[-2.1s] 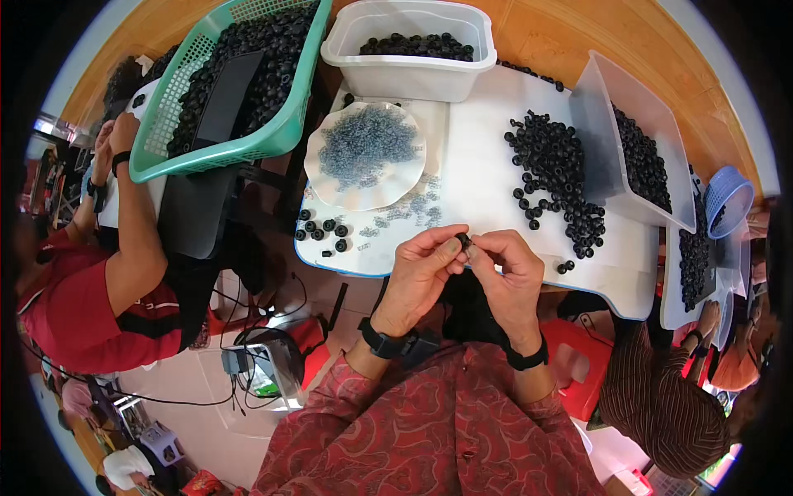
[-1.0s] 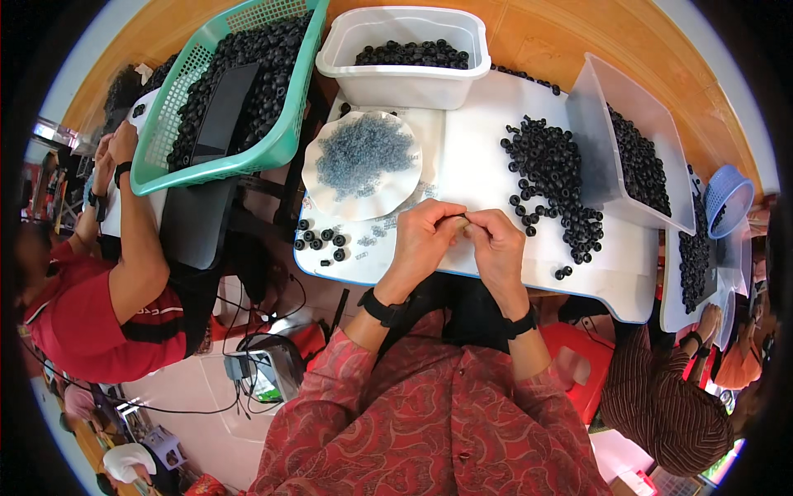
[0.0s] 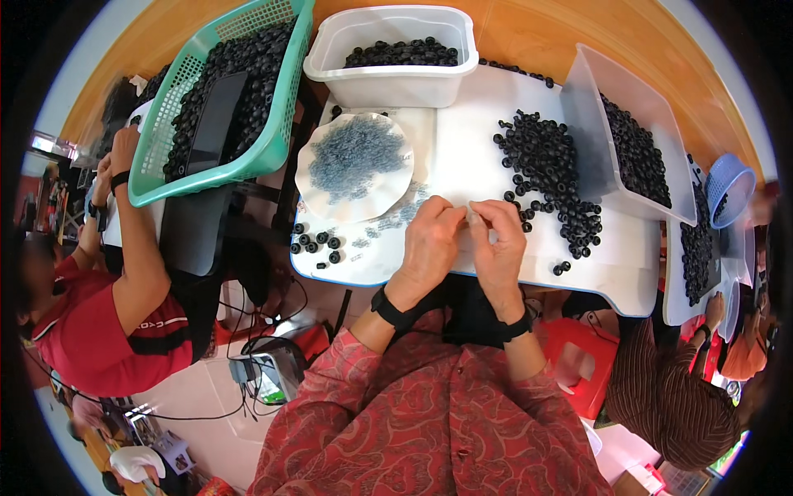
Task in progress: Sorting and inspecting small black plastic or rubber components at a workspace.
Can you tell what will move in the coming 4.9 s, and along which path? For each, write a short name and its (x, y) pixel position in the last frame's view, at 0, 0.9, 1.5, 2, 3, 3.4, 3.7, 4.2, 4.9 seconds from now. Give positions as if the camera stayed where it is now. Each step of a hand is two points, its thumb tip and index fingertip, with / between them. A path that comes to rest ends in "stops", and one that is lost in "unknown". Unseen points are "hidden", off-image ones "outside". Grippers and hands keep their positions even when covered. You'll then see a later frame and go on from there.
left hand: (458, 223)/(463, 214) (465, 235)/(466, 222) (458, 222)/(464, 197) (456, 222)/(464, 198) (504, 208)/(501, 210) (455, 230)/(463, 199) (455, 224)/(466, 204) stops
right hand: (478, 217)/(475, 208) (455, 218)/(446, 188) (468, 218)/(472, 210) (464, 213)/(468, 213) (472, 215)/(470, 216) (465, 212)/(466, 213) (463, 214)/(464, 214) (477, 218)/(474, 206) (468, 220)/(470, 213)

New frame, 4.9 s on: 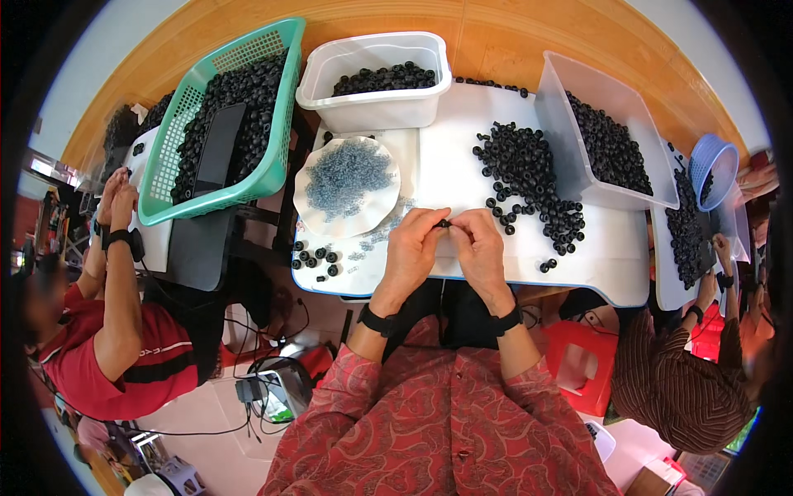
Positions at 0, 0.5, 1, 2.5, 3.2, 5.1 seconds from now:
small black round cap: (441, 223) (435, 216) (415, 220) hidden (427, 243) (393, 253)
left hand: (441, 230)/(446, 212) (437, 223)/(439, 208) (412, 228)/(414, 212) (443, 248)/(449, 232) (424, 249)/(427, 231) (388, 260)/(390, 243)
right hand: (454, 229)/(455, 222) (460, 224)/(462, 217) (551, 466)/(553, 494) (475, 235)/(449, 232) (465, 251)/(458, 228) (431, 215)/(414, 199)

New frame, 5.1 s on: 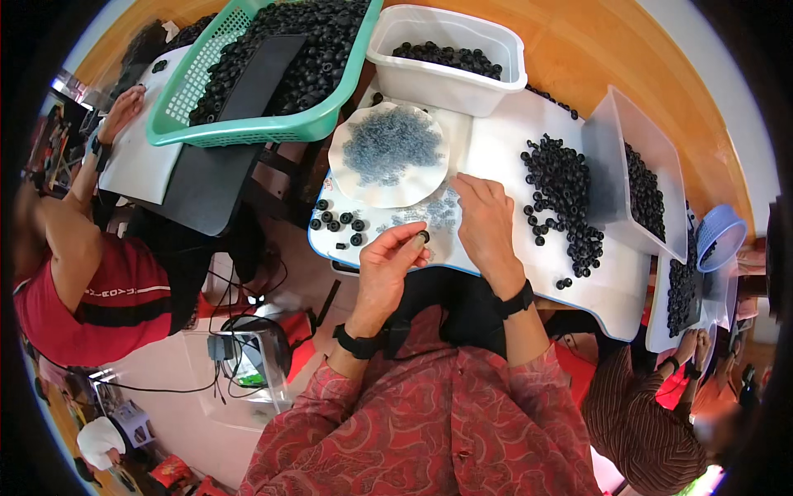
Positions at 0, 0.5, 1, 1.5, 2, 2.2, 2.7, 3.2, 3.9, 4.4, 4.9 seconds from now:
small black round cap: (424, 236) (422, 235) (437, 232) (447, 239) (455, 250) (456, 245) (451, 245) (446, 244) (461, 243) (469, 247) (470, 248)
small black plug insert: (473, 209) (473, 209) (473, 209) (473, 209) (473, 209) (473, 209) (473, 209) (473, 208) (482, 242) (482, 248) (479, 249)
tiny translucent ring: hidden (453, 194) (461, 221) (454, 240) (462, 246) (465, 242) hidden hidden hidden hidden hidden
left hand: (418, 242)/(422, 224) (418, 241)/(421, 225) (426, 235)/(435, 218) (440, 243)/(448, 228) (447, 252)/(457, 239) (448, 247)/(457, 234) (449, 254)/(461, 242) (434, 244)/(448, 232) (450, 241)/(463, 230) (457, 247)/(469, 234) (459, 249)/(470, 235)
right hand: (469, 206)/(456, 186) (457, 201)/(456, 192) (467, 232)/(469, 222) (461, 250)/(466, 230) (468, 252)/(474, 234) (470, 248)/(480, 234) (465, 254)/(467, 250) (477, 216)/(475, 203) (487, 245)/(483, 236) (485, 254)/(485, 244) (482, 255)/(482, 246)

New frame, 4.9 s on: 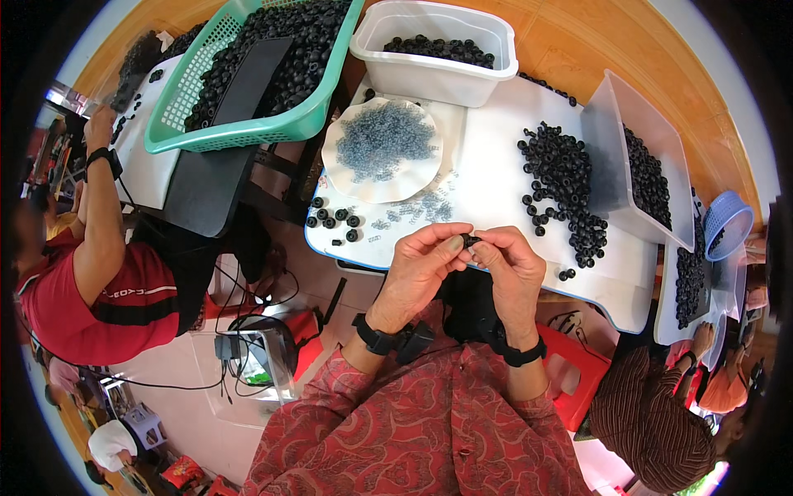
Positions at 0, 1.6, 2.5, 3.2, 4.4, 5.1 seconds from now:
left hand: (455, 241)/(466, 226) (450, 242)/(460, 226) (452, 253)/(463, 241) (474, 209)/(477, 206) (486, 225)/(483, 214) (487, 231)/(485, 212)
right hand: (479, 246)/(478, 238) (472, 249)/(476, 240) (469, 258)/(472, 250) (483, 218)/(483, 207) (497, 217)/(494, 199) (467, 214)/(460, 191)

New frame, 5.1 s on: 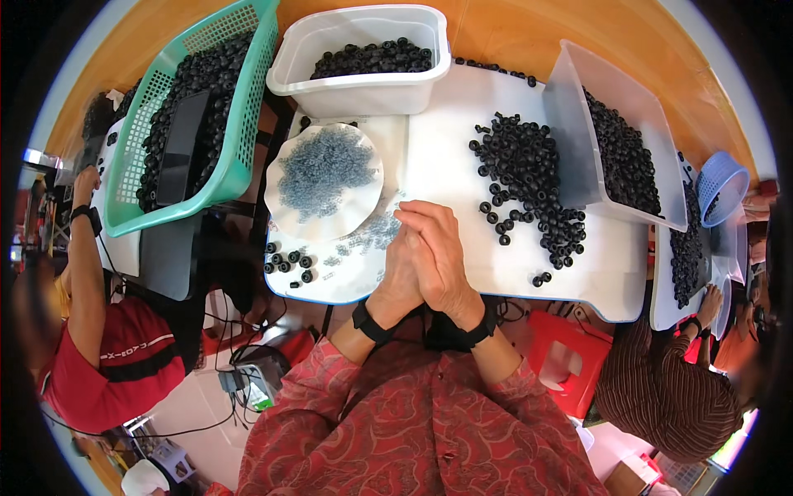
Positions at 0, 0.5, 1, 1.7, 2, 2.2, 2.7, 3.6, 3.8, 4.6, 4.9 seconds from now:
small black round cap: hidden hidden (435, 227) (441, 239) (441, 239) (444, 238) (449, 245) hidden hidden hidden hidden
small black round cap: (484, 207) (484, 207) (484, 207) (484, 207) (484, 207) (484, 207) (484, 207) (484, 207) (484, 207) (478, 208) (448, 214)
left hand: (446, 246)/(442, 227) (448, 245)/(448, 224) (435, 234)/(436, 216) (439, 248)/(444, 228) (441, 250)/(445, 229) (443, 249)/(447, 230) (448, 255)/(454, 237) (375, 64)/(375, 65) (398, 137)/(397, 135) (471, 212)/(471, 200) (449, 220)/(449, 202)
right hand: (414, 239)/(403, 215) (428, 235)/(419, 212) (459, 238)/(459, 226) (455, 242)/(452, 241) (456, 240)/(453, 242) (458, 241)/(453, 244) (463, 243)/(460, 249) (445, 244)/(446, 246) (445, 247)/(447, 249) (455, 256)/(457, 269) (454, 255)/(454, 266)

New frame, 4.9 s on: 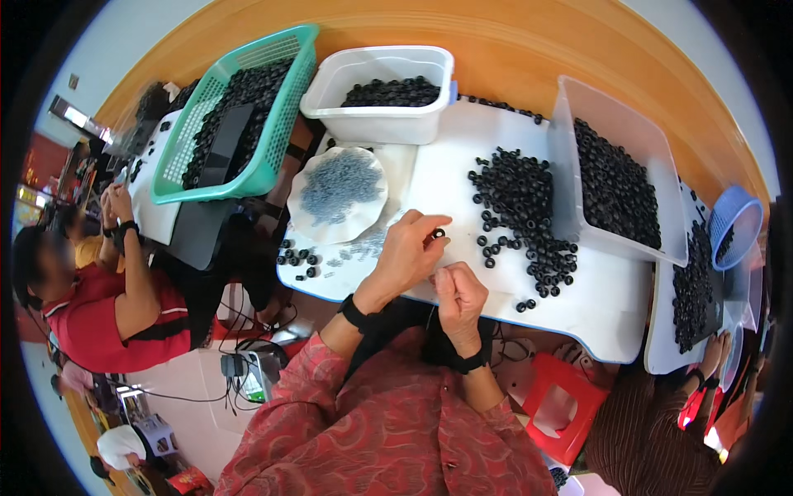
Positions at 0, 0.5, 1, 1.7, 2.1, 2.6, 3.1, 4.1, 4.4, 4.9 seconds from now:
small black round cap: (437, 233) (387, 272) (380, 273) stops
pinch of translucent blue-grey rings: hidden hidden hidden hidden (382, 196) (412, 193) (435, 205) (425, 210) stops
left hand: (442, 241)/(443, 225) (390, 276)/(397, 265) (385, 277)/(392, 266) stops
right hand: (440, 271)/(440, 282) (434, 261)/(438, 265) (422, 223)/(418, 212) (372, 208)/(379, 185) (379, 203)/(384, 189) (403, 196)/(405, 192) (439, 209)/(434, 192) (445, 205)/(445, 197) (435, 232)/(439, 227) (445, 225)/(446, 217)

